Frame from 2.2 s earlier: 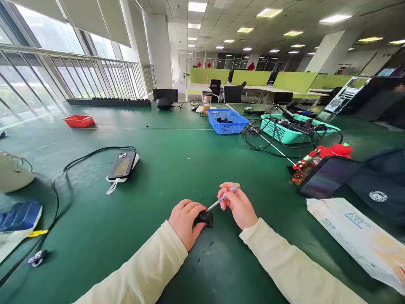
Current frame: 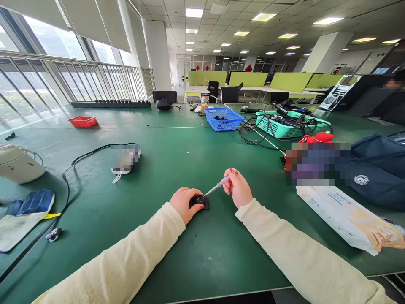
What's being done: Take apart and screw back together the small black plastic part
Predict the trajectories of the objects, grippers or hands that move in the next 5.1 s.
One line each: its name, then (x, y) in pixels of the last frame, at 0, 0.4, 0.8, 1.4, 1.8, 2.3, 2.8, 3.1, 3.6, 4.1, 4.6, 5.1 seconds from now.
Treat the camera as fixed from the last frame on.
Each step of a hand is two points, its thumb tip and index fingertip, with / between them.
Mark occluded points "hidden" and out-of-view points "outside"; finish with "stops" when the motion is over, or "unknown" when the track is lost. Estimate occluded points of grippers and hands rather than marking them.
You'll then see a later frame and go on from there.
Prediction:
small clear-handled screwdriver: (219, 185) (219, 184) (218, 185) (218, 185) (218, 186) (218, 192) (218, 190) (216, 188) (215, 186) (215, 188) (212, 189) (219, 186)
right hand: (229, 167)/(228, 178) (224, 170)/(229, 181) (228, 167)/(225, 177) (228, 167)/(226, 178) (228, 167)/(226, 178) (223, 171)/(222, 183) (229, 171)/(225, 178) (226, 173)/(224, 179) (219, 181)/(219, 180) (218, 184)/(218, 183) (212, 189)/(211, 187) (224, 185)/(227, 174)

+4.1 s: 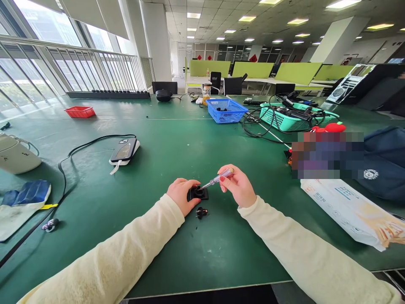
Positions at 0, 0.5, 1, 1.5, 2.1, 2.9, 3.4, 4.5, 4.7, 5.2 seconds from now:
small clear-handled screwdriver: (216, 180) (212, 182) (219, 178) (220, 175) (214, 174) (217, 183) (217, 183) (213, 181) (217, 179) (233, 173)
black plastic housing: (199, 194) (199, 194) (198, 194) (199, 194) (199, 194) (198, 194) (199, 193) (198, 193) (201, 192) (181, 186)
left hand: (197, 200)/(200, 186) (197, 199)/(200, 187) (196, 199)/(200, 188) (197, 199)/(200, 188) (196, 198)/(200, 187) (196, 198)/(201, 187) (196, 197)/(201, 186) (197, 194)/(203, 188) (197, 192)/(204, 185) (184, 191)/(189, 185)
right hand: (219, 176)/(219, 175) (213, 181)/(211, 179) (225, 177)/(229, 166) (224, 171)/(227, 162) (214, 172)/(215, 159) (220, 180)/(217, 167) (214, 183)/(215, 170) (207, 183)/(205, 175) (212, 179)/(213, 172) (240, 163)/(240, 161)

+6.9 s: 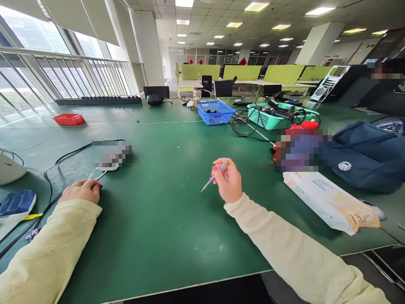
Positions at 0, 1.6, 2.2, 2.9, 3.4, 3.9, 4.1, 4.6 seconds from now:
black plastic housing: hidden (92, 188) (90, 188) (91, 188) (95, 183) (89, 185) (83, 181) (199, 203)
left hand: (100, 183)/(100, 184) (89, 175)/(82, 184) (82, 181)/(72, 184) (89, 179)/(79, 172) (102, 182)/(94, 176) (101, 181)/(93, 175) (96, 175)/(87, 171) (201, 209)/(201, 195)

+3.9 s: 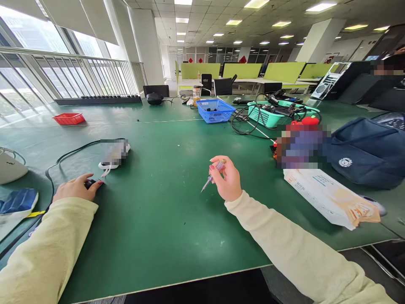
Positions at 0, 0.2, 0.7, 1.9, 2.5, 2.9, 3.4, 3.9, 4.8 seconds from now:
black plastic housing: (90, 183) (84, 180) (199, 200) (195, 194) stops
left hand: (102, 179)/(93, 174) (97, 174)/(88, 170) (202, 206)/(202, 192) (195, 197)/(195, 189) stops
right hand: (211, 166)/(210, 163) (211, 165)/(211, 163) (218, 158)/(219, 156) (211, 166)/(210, 161) (213, 165)/(213, 156) (210, 167)/(215, 149) (213, 160)/(215, 148) (213, 161)/(217, 151) (207, 166)/(212, 154)

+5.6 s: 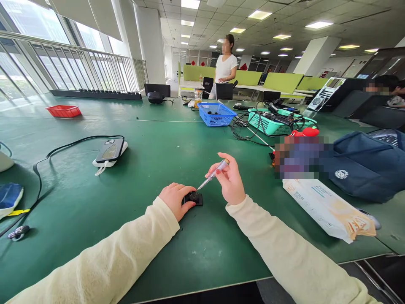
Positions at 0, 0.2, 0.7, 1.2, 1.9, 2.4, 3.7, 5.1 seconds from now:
right hand: (216, 168)/(218, 156) (210, 170)/(214, 158) (215, 167)/(219, 154) (217, 167)/(219, 155) (214, 168)/(217, 155) (212, 167)/(218, 154) (205, 176)/(215, 165) (221, 167)/(221, 160)

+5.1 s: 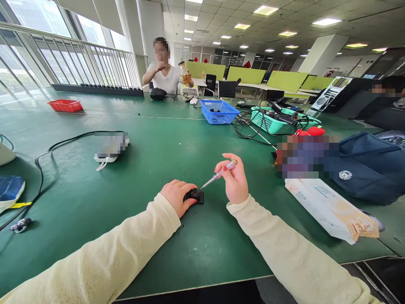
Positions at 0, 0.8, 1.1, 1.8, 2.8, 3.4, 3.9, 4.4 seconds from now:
small clear-handled screwdriver: (218, 175) (216, 173) (214, 172) (211, 172) stops
right hand: (224, 164)/(224, 157) (222, 161)/(222, 146) (219, 162)/(222, 146) (215, 163)/(216, 150) (214, 164)/(215, 159) (214, 165)/(216, 156) (212, 167)/(215, 156) (213, 164)/(214, 161)

